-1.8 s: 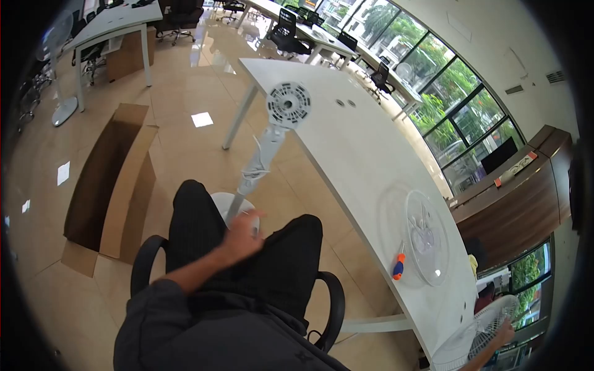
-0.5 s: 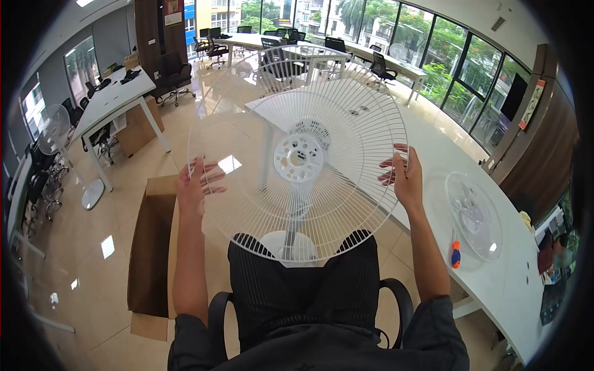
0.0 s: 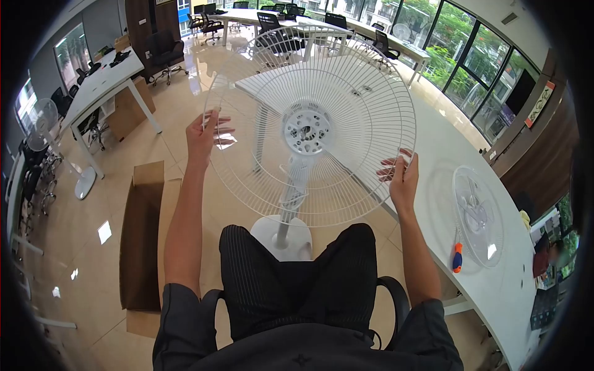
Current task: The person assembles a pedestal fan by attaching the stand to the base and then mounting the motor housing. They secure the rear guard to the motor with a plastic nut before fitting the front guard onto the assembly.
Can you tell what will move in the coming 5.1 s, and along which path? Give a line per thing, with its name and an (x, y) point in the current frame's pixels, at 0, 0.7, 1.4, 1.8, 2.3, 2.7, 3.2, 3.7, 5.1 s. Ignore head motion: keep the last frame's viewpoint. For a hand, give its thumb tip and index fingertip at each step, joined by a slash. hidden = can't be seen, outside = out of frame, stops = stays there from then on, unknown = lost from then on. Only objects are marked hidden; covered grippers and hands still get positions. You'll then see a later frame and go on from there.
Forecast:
white plastic guard nut: hidden hidden hidden hidden hidden (462, 191) (418, 174) (300, 141) (305, 131)
left hand: (215, 111)/(221, 113) (217, 117)/(222, 117) (240, 204)/(223, 194) (299, 238)/(290, 234) (299, 250)/(292, 245) (281, 254)/(281, 250) (357, 234)/(351, 203) (293, 153)/(288, 137) (309, 145)/(308, 118)
right hand: (401, 157)/(397, 152) (397, 138)/(395, 133) (490, 211)/(493, 209) (461, 195)/(465, 196) (454, 198)/(455, 196) (456, 196)/(461, 185) (404, 187)/(420, 158) (314, 151)/(314, 135) (313, 150)/(319, 130)

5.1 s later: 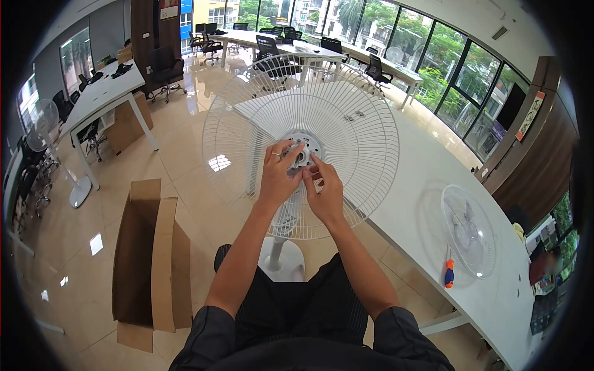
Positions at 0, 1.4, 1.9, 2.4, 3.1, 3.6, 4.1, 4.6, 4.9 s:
left hand: (303, 170)/(302, 144) (272, 201)/(257, 165) (259, 236)/(258, 211) (318, 173)/(297, 147) (323, 179)/(312, 142) (314, 179)/(293, 149) (307, 167)/(312, 147) (305, 157)/(297, 142) (300, 160)/(297, 143)
right hand: (307, 174)/(313, 155) (302, 187)/(307, 176) (284, 224)/(296, 221) (329, 288)/(334, 284) (323, 287)/(325, 279) (323, 195)/(329, 170) (364, 270)/(375, 254) (419, 282)/(429, 273) (417, 286)/(426, 277)

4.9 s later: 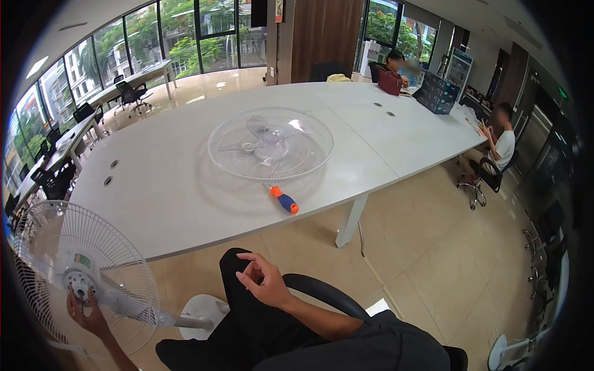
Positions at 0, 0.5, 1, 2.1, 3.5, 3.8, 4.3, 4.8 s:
clear plastic fan blade: (270, 145) (270, 145) (270, 145) (265, 145) (87, 318) (84, 305) stops
left hand: (85, 292)/(70, 288) (84, 287)/(74, 294) (87, 296)/(69, 291) (88, 299)/(70, 284) outside (104, 334)/(82, 340) (103, 324)/(84, 325) (112, 342)/(93, 344)
right hand: (240, 275)/(239, 257) (238, 283)/(238, 264) (231, 287)/(231, 269) (267, 154)/(278, 154) (120, 333)/(116, 331) (117, 315)/(114, 312) (116, 311)/(113, 306) (230, 158)/(235, 147)

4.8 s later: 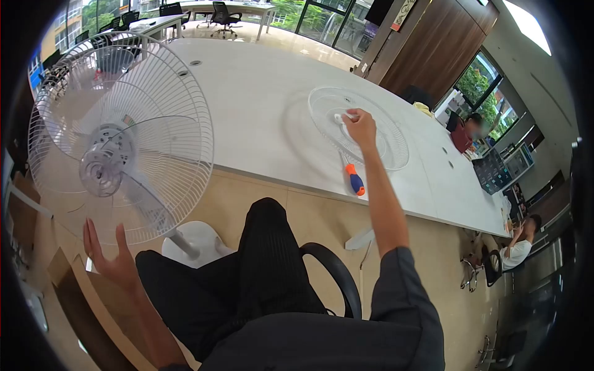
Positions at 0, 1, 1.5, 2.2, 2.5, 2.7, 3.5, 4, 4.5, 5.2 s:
clear plastic fan blade: (102, 170) (102, 170) (102, 170) (99, 169) (100, 168) (99, 168) (93, 176) stops
white blade cap: (339, 118) (178, 247) (90, 192) (91, 182) stops
left hand: (116, 226)/(90, 219) (186, 263)/(172, 234) (101, 196)/(82, 184) (104, 192)/(89, 178) (102, 196)/(88, 181) (102, 195)/(87, 180) (100, 194)/(86, 177) (101, 188)/(84, 184) (94, 179)/(87, 198) (100, 195)/(86, 184)
right hand: (341, 120)/(348, 114) (184, 264)/(172, 242) (176, 214)/(184, 165) (157, 177)/(154, 138) (158, 171)/(154, 132) (159, 172)/(153, 134) (170, 248)/(163, 225) (158, 157)/(159, 148) (159, 155)/(160, 151) (161, 161)/(161, 155)

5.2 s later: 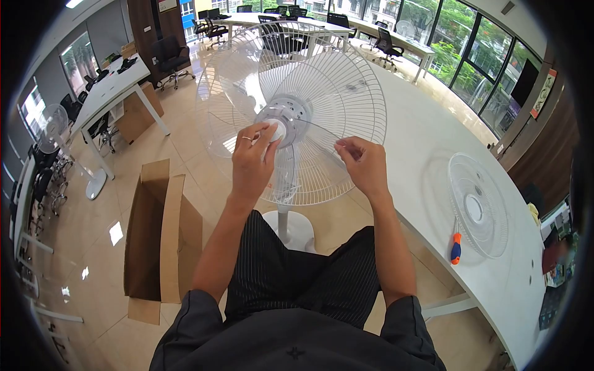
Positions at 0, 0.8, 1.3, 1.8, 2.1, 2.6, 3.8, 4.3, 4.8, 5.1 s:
left hand: (276, 141)/(271, 126) (275, 143)/(277, 130) (273, 143)/(273, 130) (271, 145)/(281, 136) (275, 139)/(273, 129) (274, 141)/(263, 128) (263, 150)/(257, 136) (274, 140)/(270, 126) (282, 134)/(269, 124) (280, 126)/(263, 137)
right hand: (340, 147)/(340, 143) (338, 148)/(339, 144) (338, 149)/(339, 146) (338, 149)/(338, 146) (337, 150)/(338, 147) (338, 150)/(338, 147) (338, 148)/(339, 144) (310, 201)/(312, 193) (257, 286)/(256, 277) (254, 298)/(254, 292)

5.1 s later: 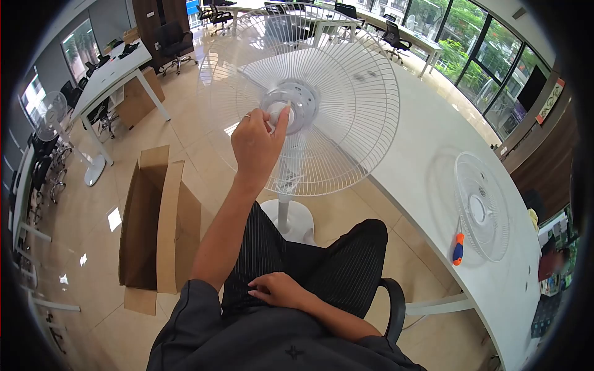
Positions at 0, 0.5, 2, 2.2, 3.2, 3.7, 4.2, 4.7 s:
white front fan guard with logo disc: (478, 208) (478, 208) (478, 208) (478, 208) (478, 208) (481, 208) (541, 181) (546, 209)
left hand: (287, 113)/(268, 123) (275, 104)/(265, 132) (280, 131)/(283, 110) (280, 129)/(279, 109) (274, 125)/(264, 111) (204, 149)/(215, 146) (210, 161)/(221, 156) (251, 253)/(275, 155)
right hand: (253, 293)/(253, 286) (255, 293)/(255, 288) (357, 141)/(378, 125) (338, 148)/(342, 150) (368, 175)/(379, 162) (465, 208)/(470, 207) (564, 223)/(565, 225) unknown

